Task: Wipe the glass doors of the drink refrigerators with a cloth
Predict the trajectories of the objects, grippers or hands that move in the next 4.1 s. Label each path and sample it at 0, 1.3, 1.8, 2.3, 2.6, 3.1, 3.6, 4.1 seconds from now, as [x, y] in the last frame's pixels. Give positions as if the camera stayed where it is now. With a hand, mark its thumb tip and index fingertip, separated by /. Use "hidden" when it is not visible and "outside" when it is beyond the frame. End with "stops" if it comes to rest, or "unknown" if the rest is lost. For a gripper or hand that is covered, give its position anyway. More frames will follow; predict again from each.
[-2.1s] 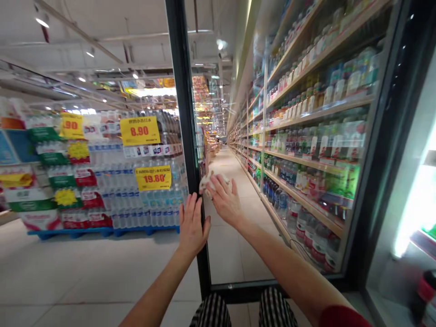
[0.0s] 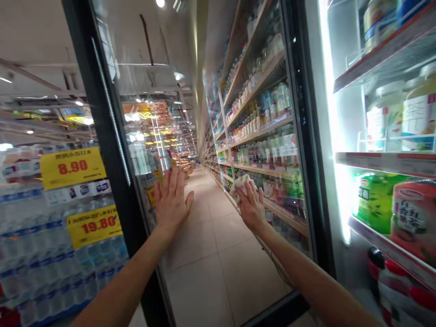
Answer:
white cleaning cloth: [244, 187] [246, 225] [266, 222] [258, 219] [243, 217] [221, 217] [247, 200] [243, 196]
right hand: [245, 199]/[240, 186] [246, 240]/[241, 225] [259, 237]/[260, 221] [252, 234]/[256, 217] [239, 234]/[238, 217] [224, 224]/[215, 213] [240, 210]/[238, 196] [236, 210]/[235, 195]

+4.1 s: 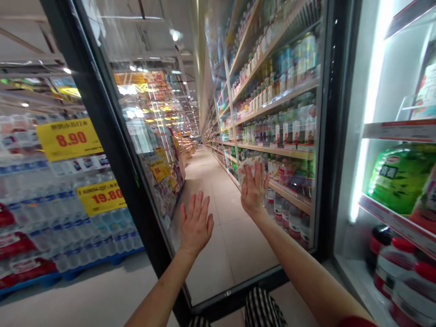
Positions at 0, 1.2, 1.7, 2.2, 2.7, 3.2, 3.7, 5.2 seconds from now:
white cleaning cloth: [251, 171] [287, 152] [297, 135] [296, 120] [261, 114] [198, 113] [162, 116] [245, 158]
left hand: [210, 215]/[208, 197] [208, 214]/[208, 196] [197, 179]/[188, 157] [196, 179]/[188, 157] [187, 154]/[174, 128] [174, 153]/[159, 125] [150, 143]/[120, 107] [201, 188]/[199, 168]
right hand: [243, 185]/[243, 169] [276, 162]/[281, 146] [287, 144]/[293, 127] [286, 129]/[292, 111] [258, 125]/[256, 105] [206, 126]/[193, 109] [169, 129]/[151, 112] [248, 168]/[243, 155]

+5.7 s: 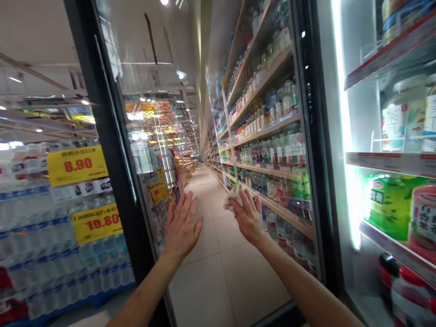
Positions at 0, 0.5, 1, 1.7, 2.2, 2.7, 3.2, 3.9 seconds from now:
white cleaning cloth: [236, 199] [251, 196] [235, 187] [178, 238] [216, 223] [249, 212] [280, 213] [254, 232]
left hand: [199, 216]/[198, 198] [199, 221]/[197, 203] [185, 230]/[180, 210] [153, 253]/[139, 233] [187, 251]/[180, 230] [204, 253]/[203, 234] [208, 261]/[207, 240] [199, 268]/[196, 246]
right hand: [241, 209]/[233, 197] [250, 207]/[246, 193] [228, 204]/[225, 190] [175, 251]/[163, 246] [216, 237]/[208, 229] [245, 232]/[241, 220] [268, 225]/[273, 210] [251, 249]/[249, 233]

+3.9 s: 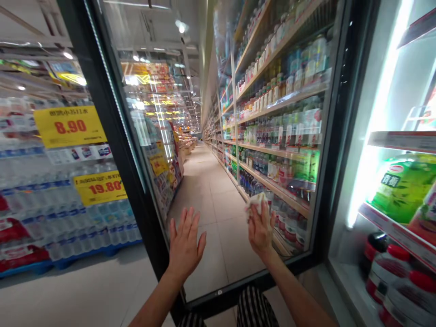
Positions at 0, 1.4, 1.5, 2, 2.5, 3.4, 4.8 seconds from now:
white cleaning cloth: [257, 205] [249, 184] [245, 181] [228, 179] [285, 163] [281, 153] [233, 124]
left hand: [201, 232]/[200, 213] [195, 220]/[190, 201] [198, 214]/[194, 194] [207, 200]/[203, 182] [202, 195]/[196, 175] [207, 179]/[204, 156] [186, 153]/[176, 125]
right hand: [251, 220]/[252, 205] [242, 199]/[244, 184] [239, 193]/[238, 182] [212, 194]/[215, 175] [274, 167]/[288, 152] [276, 160]/[288, 143] [234, 138]/[230, 115]

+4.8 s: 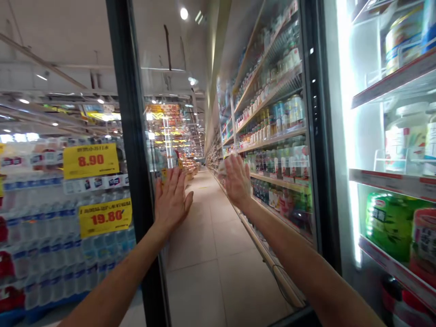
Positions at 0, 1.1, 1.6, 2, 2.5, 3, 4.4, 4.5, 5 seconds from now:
white cleaning cloth: [230, 167] [176, 157] [199, 172] [218, 182] [233, 202] [223, 209] [209, 235] [212, 235] [201, 192]
left hand: [190, 192]/[184, 171] [154, 192]/[141, 167] [168, 201]/[159, 177] [188, 208]/[182, 187] [196, 222]/[192, 203] [225, 233]/[226, 212] [210, 240]/[223, 233] [209, 244]/[223, 238] [211, 213]/[220, 199]
right hand: [231, 177]/[227, 161] [170, 175]/[163, 158] [200, 187]/[192, 172] [217, 197]/[211, 183] [231, 216]/[225, 202] [223, 218]/[225, 202] [252, 212]/[256, 197] [253, 213]/[255, 197] [249, 219]/[251, 204]

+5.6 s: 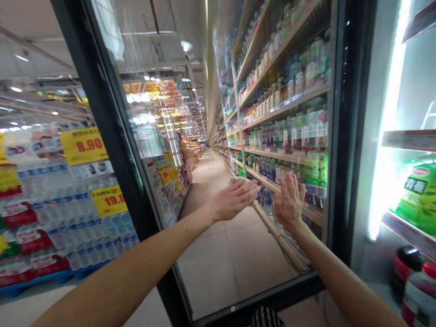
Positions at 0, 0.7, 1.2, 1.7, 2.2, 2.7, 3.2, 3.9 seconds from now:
white cleaning cloth: [243, 188] [287, 170] [300, 156] [270, 92] [241, 89] [220, 103] [211, 105] [223, 100]
left hand: [245, 196]/[259, 190] [289, 178]/[296, 174] [306, 165]/[312, 160] [282, 109]/[290, 98] [253, 98]/[261, 85] [223, 112]/[233, 100] [219, 113]/[227, 98] [230, 107]/[237, 93]
right hand: [276, 194]/[281, 177] [311, 185]/[317, 167] [325, 170]/[331, 152] [318, 158]/[323, 139] [283, 125]/[286, 105] [266, 115]/[270, 94] stops

